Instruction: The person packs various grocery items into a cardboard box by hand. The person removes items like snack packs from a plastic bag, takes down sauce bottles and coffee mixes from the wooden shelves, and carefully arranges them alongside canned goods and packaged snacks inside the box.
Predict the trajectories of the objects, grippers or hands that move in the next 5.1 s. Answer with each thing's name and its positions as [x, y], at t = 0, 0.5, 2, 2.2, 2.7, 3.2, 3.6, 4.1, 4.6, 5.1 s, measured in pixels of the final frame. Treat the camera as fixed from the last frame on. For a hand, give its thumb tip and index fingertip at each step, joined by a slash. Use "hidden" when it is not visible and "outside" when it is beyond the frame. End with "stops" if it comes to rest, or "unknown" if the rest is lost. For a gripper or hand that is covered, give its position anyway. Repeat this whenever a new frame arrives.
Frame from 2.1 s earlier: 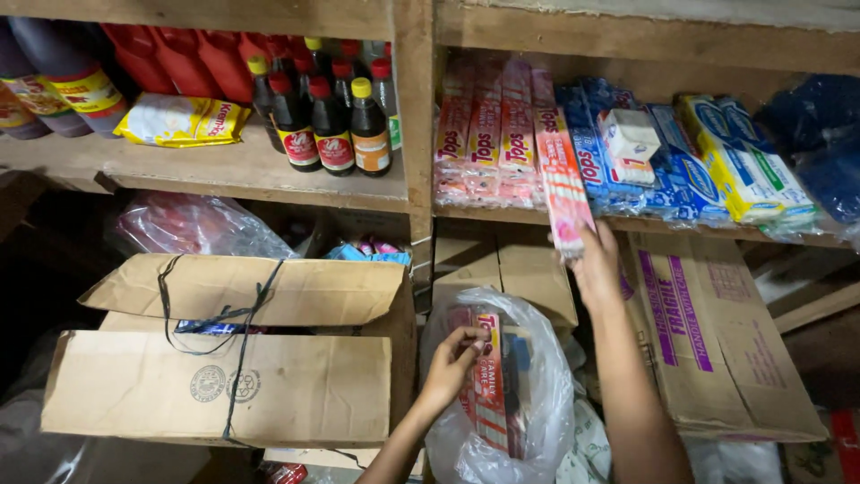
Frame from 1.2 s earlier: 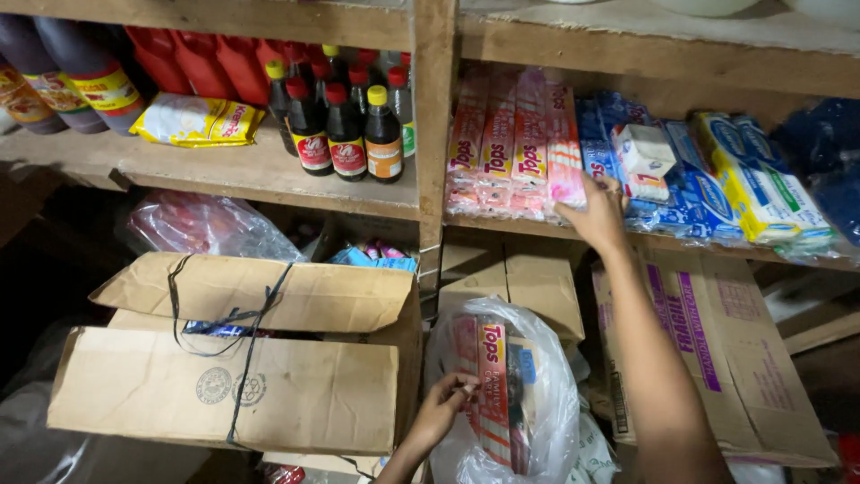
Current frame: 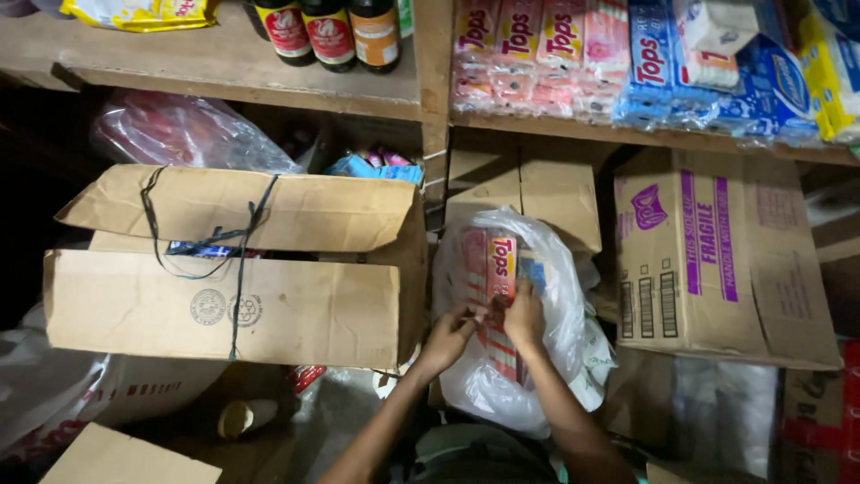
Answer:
pink Tops detergent bar: [501, 298] [501, 302] [555, 286] [536, 252] [544, 134] outside outside outside stops
translucent plastic bag: [511, 320] [508, 324] [502, 375] [502, 375] [502, 375] [532, 318] [516, 288] [511, 290] [507, 298] [513, 324]
left hand: [478, 319]/[484, 312] [484, 345]/[485, 334] [523, 341]/[527, 325] [528, 296]/[532, 277] [497, 271]/[500, 248] [496, 306]/[499, 292] [489, 303]/[493, 297] [492, 311]/[496, 305] [485, 317]/[473, 303] [478, 317]/[479, 310]
right hand: [499, 295]/[517, 282] [490, 303]/[502, 306] [570, 291]/[580, 255] [545, 318]/[555, 276] [551, 215]/[543, 198] [537, 23]/[538, 40] [517, 17]/[531, 3] [515, 16]/[516, 14] [534, 18]/[544, 8] [493, 305]/[500, 298]

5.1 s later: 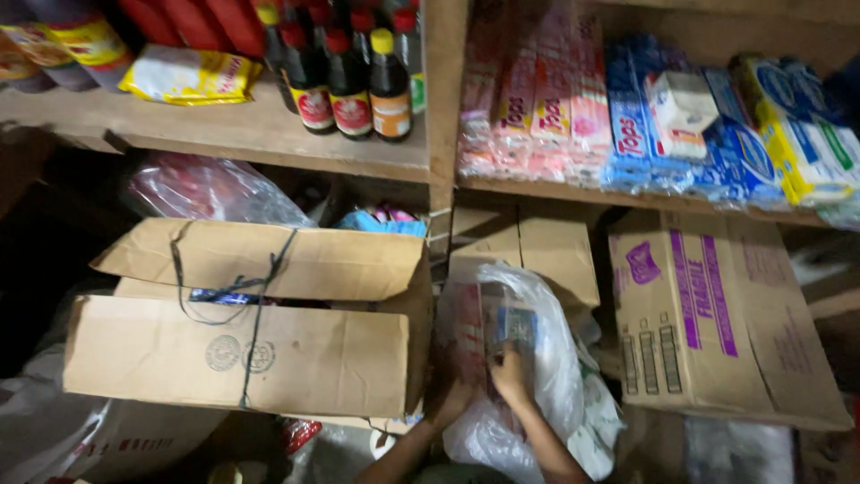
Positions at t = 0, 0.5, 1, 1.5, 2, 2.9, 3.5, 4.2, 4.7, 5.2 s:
pink Tops detergent bar: [468, 333] [486, 342] [531, 349] [592, 330] [625, 323] [549, 104] [533, 70] [530, 62] [526, 93] [526, 93]
translucent plastic bag: [511, 370] [518, 373] [544, 374] [525, 369] [533, 353] [533, 353] [533, 353] [533, 353] [549, 347] [579, 338]
left hand: [477, 365]/[478, 358] [477, 377]/[456, 340] [486, 365]/[487, 342] [487, 345]/[470, 318] [538, 378]/[533, 368] [431, 356]/[397, 313] [384, 337]/[358, 305] [390, 333]/[379, 300] [465, 384]/[471, 376] [511, 408]/[484, 375]
right hand: [491, 352]/[498, 345] [487, 362]/[488, 375] [510, 373]/[509, 362] [559, 344]/[560, 337] [606, 330]/[610, 304] [561, 129]/[562, 114] [545, 76]/[546, 76] [550, 65]/[565, 59] [514, 397]/[525, 345] [573, 375]/[570, 370]

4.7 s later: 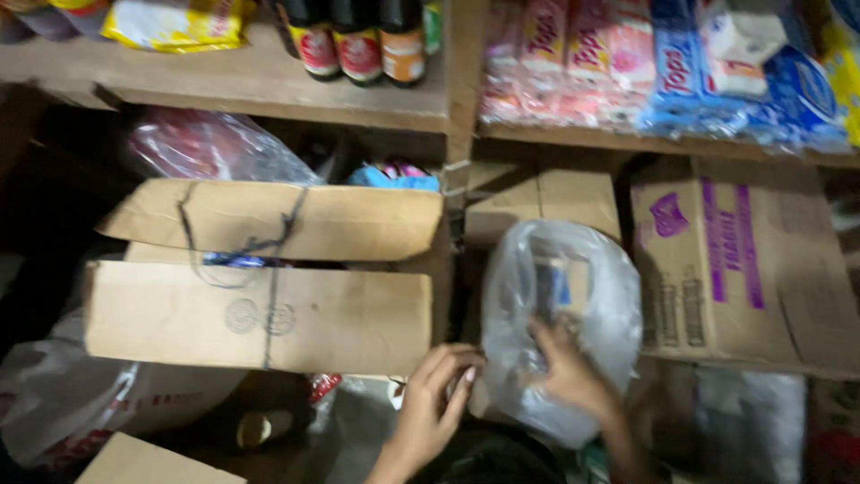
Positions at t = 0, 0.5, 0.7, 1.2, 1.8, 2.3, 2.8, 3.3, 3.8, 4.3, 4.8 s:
translucent plastic bag: [559, 327] [590, 318] [593, 339] [611, 342] [618, 359] [619, 363] [641, 371] [588, 358] [637, 363] [654, 387] [699, 418]
left hand: [470, 372]/[476, 364] [516, 384]/[490, 350] [514, 393]/[502, 361] [551, 390]/[554, 371] [525, 390]/[513, 390] [496, 375]/[495, 380] [503, 369]/[506, 376] [450, 356]/[459, 364] [404, 364]/[404, 379] [560, 450]/[567, 426] [573, 366]/[568, 347]
right hand: [520, 373]/[533, 321] [582, 354]/[579, 348] [576, 365]/[572, 354] [566, 427]/[603, 367] [701, 372]/[699, 354] [746, 369]/[720, 355] [716, 396]/[763, 369] [689, 384]/[696, 366] [854, 382]/[827, 364] [759, 419]/[838, 396] [681, 458]/[659, 437]

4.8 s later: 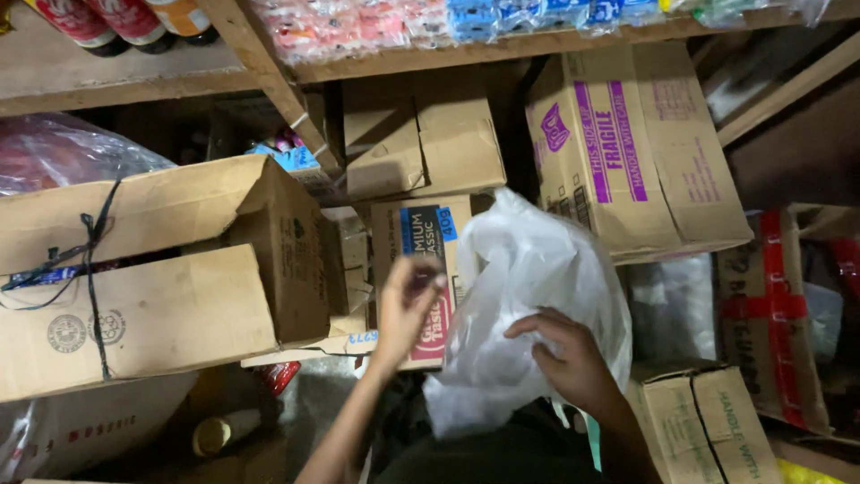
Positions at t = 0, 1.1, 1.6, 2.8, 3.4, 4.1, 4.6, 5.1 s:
translucent plastic bag: [531, 312] [516, 269] [511, 281] [498, 240] [445, 206] [535, 244] [526, 213] [488, 253]
left hand: [441, 286]/[438, 268] [411, 247]/[414, 198] [283, 216]/[316, 201] [473, 358]/[437, 302] [379, 256]/[398, 256] [229, 207]/[246, 189] [185, 89]/[236, 48] [289, 121]/[331, 99]
right hand: [537, 350]/[514, 336] [526, 308]/[561, 237] [757, 275]/[767, 277] [529, 371]/[547, 319] [506, 345]/[541, 282] [823, 265]/[822, 241] [853, 202]/[788, 169] [628, 348]/[618, 331]

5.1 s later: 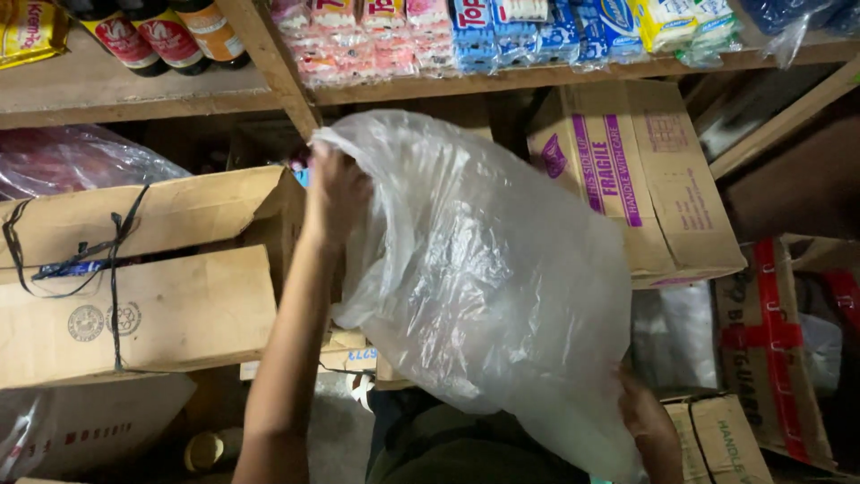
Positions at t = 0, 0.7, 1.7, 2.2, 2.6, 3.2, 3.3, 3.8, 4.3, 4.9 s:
translucent plastic bag: [490, 276] [547, 245] [544, 264] [568, 160] [492, 178] [492, 213] [491, 219] [495, 223] [499, 282] [482, 247]
left hand: [313, 151]/[349, 134] [357, 267]/[361, 270] [515, 349]/[516, 290] [384, 260]/[401, 250] [319, 231]/[349, 218] [294, 214]/[275, 195] [301, 218]/[280, 185] [292, 292]/[286, 225] [311, 254]/[309, 226] [366, 358]/[372, 350]
right hand: [631, 374]/[621, 359] [690, 292]/[701, 258] [743, 276]/[748, 248] [693, 272]/[716, 259] [607, 235]/[650, 186] [704, 186]/[693, 181] [698, 190]/[691, 178] [704, 255]/[719, 224] [693, 281]/[689, 250] [641, 283]/[652, 273]

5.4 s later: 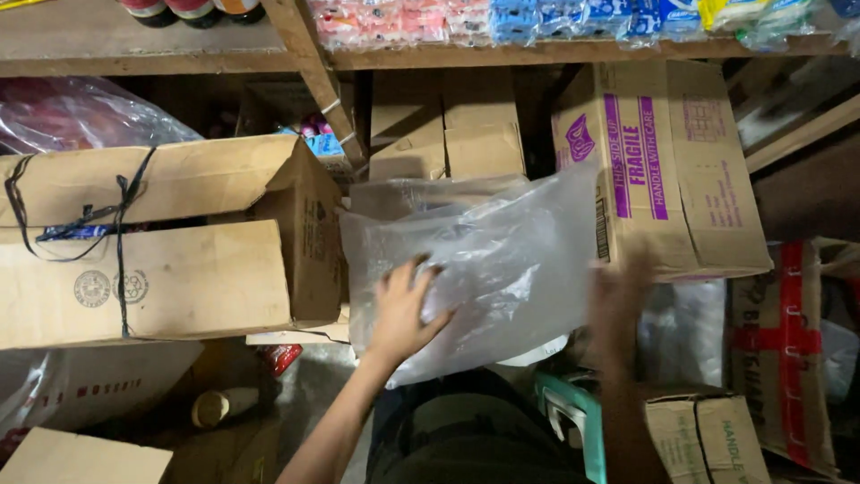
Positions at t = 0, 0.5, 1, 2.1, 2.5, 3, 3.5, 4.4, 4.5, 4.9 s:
translucent plastic bag: [470, 269] [460, 264] [460, 271] [545, 220] [519, 130] [467, 280] [462, 258] [453, 246] stops
left hand: [453, 311]/[439, 268] [435, 233]/[427, 195] [427, 231]/[418, 199] [436, 219]/[456, 214] [408, 176]/[404, 153] [402, 340]/[403, 316] [369, 293]/[378, 292] [470, 298]/[464, 260] [489, 271]/[479, 229] [446, 237]/[427, 204]
right hand: [594, 262]/[619, 241] [474, 274]/[481, 242] [515, 289]/[534, 276] [623, 287]/[627, 258] [625, 214]/[629, 198] [561, 331]/[565, 305] [564, 252]/[557, 262] [465, 236]/[476, 202] [463, 236]/[476, 200] [467, 220]/[482, 189]

